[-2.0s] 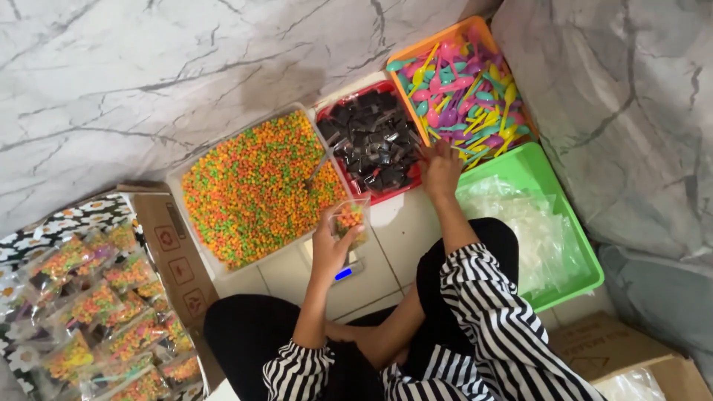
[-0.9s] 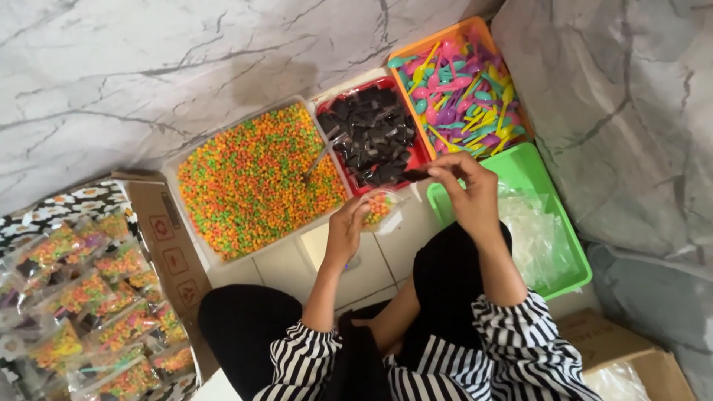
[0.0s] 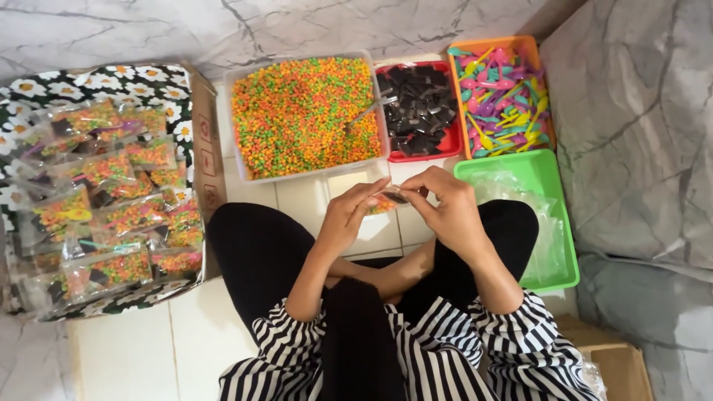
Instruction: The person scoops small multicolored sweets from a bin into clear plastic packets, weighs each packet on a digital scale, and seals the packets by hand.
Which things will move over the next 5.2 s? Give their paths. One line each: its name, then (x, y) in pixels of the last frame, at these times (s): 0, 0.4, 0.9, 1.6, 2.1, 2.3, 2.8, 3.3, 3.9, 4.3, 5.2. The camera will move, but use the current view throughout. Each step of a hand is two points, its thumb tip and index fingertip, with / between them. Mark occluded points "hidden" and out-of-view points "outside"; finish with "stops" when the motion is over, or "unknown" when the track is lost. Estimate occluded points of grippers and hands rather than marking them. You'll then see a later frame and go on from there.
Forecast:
clear packet of multicolored sweets: (381, 202) (369, 206) (360, 204) (365, 214) (375, 211) stops
small dark brown sachet: (394, 197) (374, 206) (363, 206) (373, 208) (381, 209) (377, 211) (384, 208) stops
left hand: (375, 198)/(387, 177) (364, 203)/(373, 180) (353, 194)/(363, 173) (377, 211)/(373, 194) (378, 204)/(380, 195) (378, 202)/(376, 194) (381, 200)/(379, 194) (381, 203)/(379, 197) (376, 198)/(376, 191) (379, 197)/(378, 190) (382, 197)/(381, 187)
right hand: (401, 189)/(401, 186) (384, 202)/(381, 204) (377, 213)/(370, 204) (377, 211)/(376, 190) (392, 203)/(396, 187) (383, 210)/(387, 187) (387, 202)/(394, 186) (385, 201)/(390, 188) (381, 200)/(390, 183) (381, 198)/(390, 185) (383, 197)/(395, 186)

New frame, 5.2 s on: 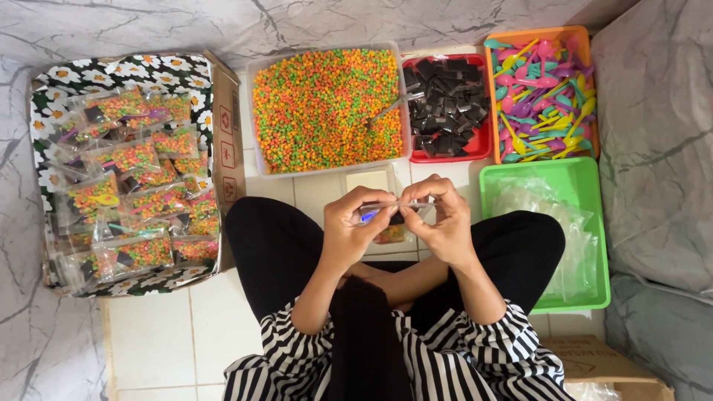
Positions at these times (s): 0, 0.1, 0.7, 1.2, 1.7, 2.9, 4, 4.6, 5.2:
clear packet of multicolored sweets: (391, 224) (392, 224) (308, 190) (195, 236) (139, 160) hidden hidden (145, 128) (145, 128)
small dark brown sachet: (397, 217) (396, 217) (286, 189) (161, 245) hidden hidden hidden hidden (125, 132)
clear plastic packet: hidden hidden hidden hidden hidden hidden hidden (450, 215) (400, 224)
left hand: (395, 208)/(395, 197) (395, 208)/(395, 197) (243, 200)/(235, 190) (122, 266)/(110, 268) (55, 166)/(45, 164) (295, 199)/(293, 197) (318, 202)/(314, 195) (442, 218)/(441, 184) (404, 217)/(397, 187)
right hand: (397, 208)/(410, 197) (397, 207)/(410, 198) (460, 183)/(462, 169) (439, 191)/(438, 181) (442, 200)/(440, 191) (565, 200)/(567, 188) (578, 182)/(570, 187) (461, 204)/(461, 192) (410, 217)/(418, 218)

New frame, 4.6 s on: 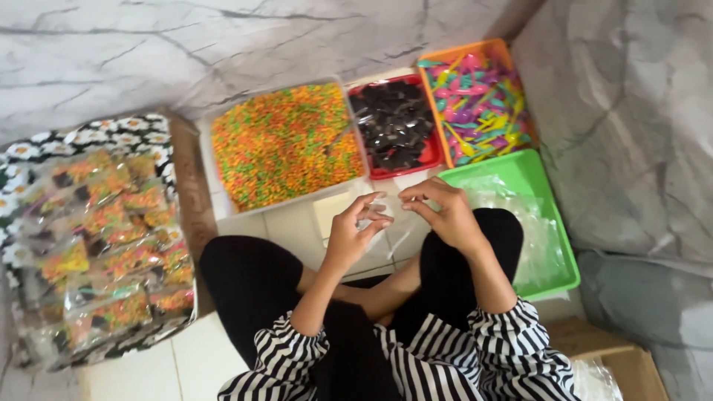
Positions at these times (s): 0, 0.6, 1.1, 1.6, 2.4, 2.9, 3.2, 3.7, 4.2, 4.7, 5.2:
clear plastic packet: (396, 219) (350, 235) (353, 253) (388, 198) (426, 169) (382, 215) (343, 239) (331, 249) (287, 218) (248, 211) (259, 183)
small yellow plastic spoon: hidden hidden hidden hidden hidden (419, 183) (353, 223) (315, 221) (284, 219) (248, 213) (259, 185)
metal spoon: (342, 134) (342, 134) (342, 134) (342, 134) (342, 134) (342, 134) (342, 134) (342, 134) (342, 134) (337, 142) (325, 160)
left hand: (391, 224)/(384, 192) (356, 229)/(343, 202) (366, 268)/(374, 224) (407, 222)/(396, 179) (444, 184)/(435, 153) (397, 229)/(397, 199) (367, 247)/(372, 220) (348, 267)/(349, 241) (309, 221)/(291, 199) (271, 209)/(249, 193) (283, 186)/(257, 165)
right hand: (402, 207)/(398, 196) (356, 227)/(363, 227) (362, 262)/(377, 257) (444, 165)/(442, 165) (455, 136)/(459, 125) (425, 182)/(442, 157) (357, 216)/(353, 209) (331, 247)/(330, 242) (356, 148)/(350, 139) (342, 135)/(346, 130) (334, 147)/(334, 143)

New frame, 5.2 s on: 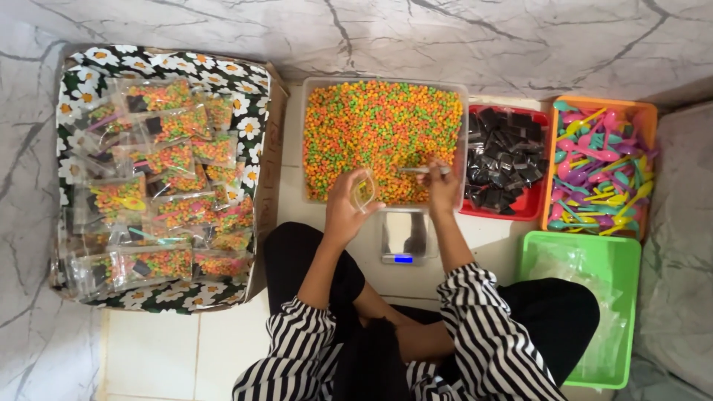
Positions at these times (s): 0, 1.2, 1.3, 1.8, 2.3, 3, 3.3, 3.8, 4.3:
clear plastic packet: (362, 192) (355, 174) (354, 177) (377, 161) (377, 150) (366, 157) (397, 147) (395, 161) (375, 166)
small yellow plastic spoon: (361, 194) (351, 176) (350, 178) hidden hidden hidden hidden (393, 152) (374, 156)
metal spoon: (414, 170) (436, 187) (421, 183) (433, 139) (441, 143) (435, 144) (438, 138) (469, 157) (437, 188)
left hand: (387, 205)/(365, 170) (376, 174)/(355, 151) (375, 179)/(353, 154) (391, 162)/(371, 131) (394, 158)/(372, 127) (382, 167)/(359, 132) (404, 158)/(391, 119) (406, 156)/(392, 119) (381, 164)/(373, 128)
right hand: (433, 162)/(433, 157) (439, 178)/(438, 169) (427, 173)/(426, 166) (462, 126)/(462, 113) (465, 150)/(462, 141) (470, 138)/(471, 131) (470, 130)/(473, 113) (497, 159)/(496, 149) (449, 178)/(452, 173)

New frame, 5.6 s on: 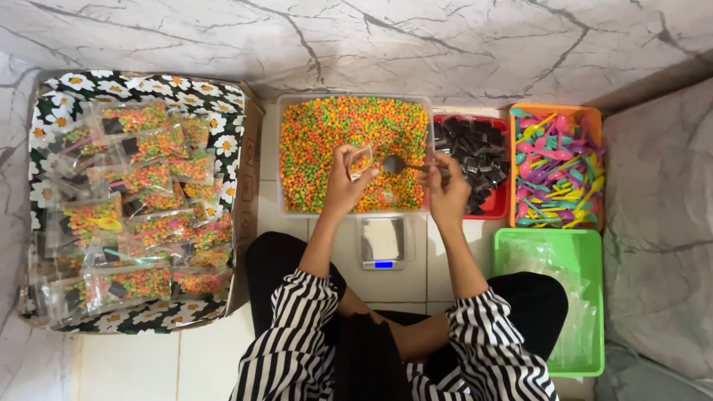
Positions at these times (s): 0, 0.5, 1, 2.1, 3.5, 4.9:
clear plastic packet: (360, 165) (391, 214) (402, 262) (402, 262) (417, 265) (450, 214)
left hand: (375, 169)/(357, 150) (390, 206)/(388, 179) (327, 255)/(320, 255) (349, 269)/(338, 272) (424, 285)/(409, 231) (473, 237)/(464, 203)
right hand: (433, 168)/(432, 155) (399, 214)/(395, 200) (438, 250)/(441, 248) (451, 245)/(456, 235) (426, 271)/(428, 271) (450, 162)/(451, 162)

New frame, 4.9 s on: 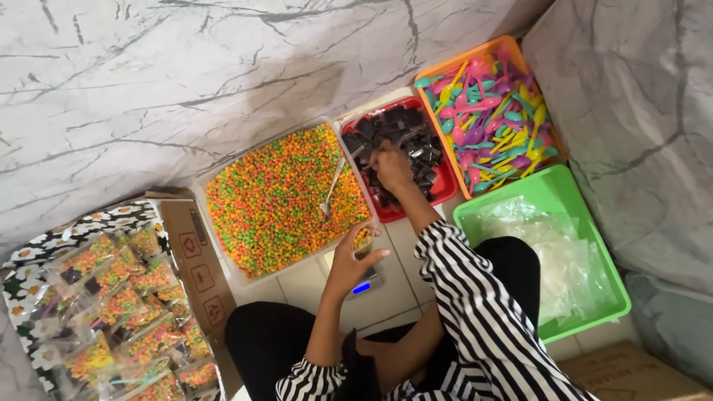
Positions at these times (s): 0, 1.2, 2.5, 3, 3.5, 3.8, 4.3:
clear plastic packet: (362, 239) (364, 336) (337, 357) (355, 365) (365, 353) stops
small yellow plastic spoon: hidden hidden hidden (368, 351) (373, 337) (371, 338) (366, 343)
small dark brown sachet: hidden (361, 354) (334, 358) (353, 353) (358, 343) hidden hidden
left hand: (391, 254)/(375, 220) (393, 361)/(389, 314) (364, 352)/(357, 321) (368, 347)/(371, 344) (369, 335)/(365, 322) (367, 340)/(364, 328) (357, 340)/(359, 320)
right hand: (375, 165)/(375, 165) (366, 348)/(362, 351) (358, 358)/(343, 359) (373, 362)/(350, 348) (377, 347)/(372, 323) (376, 340)/(373, 331) (382, 347)/(374, 344)

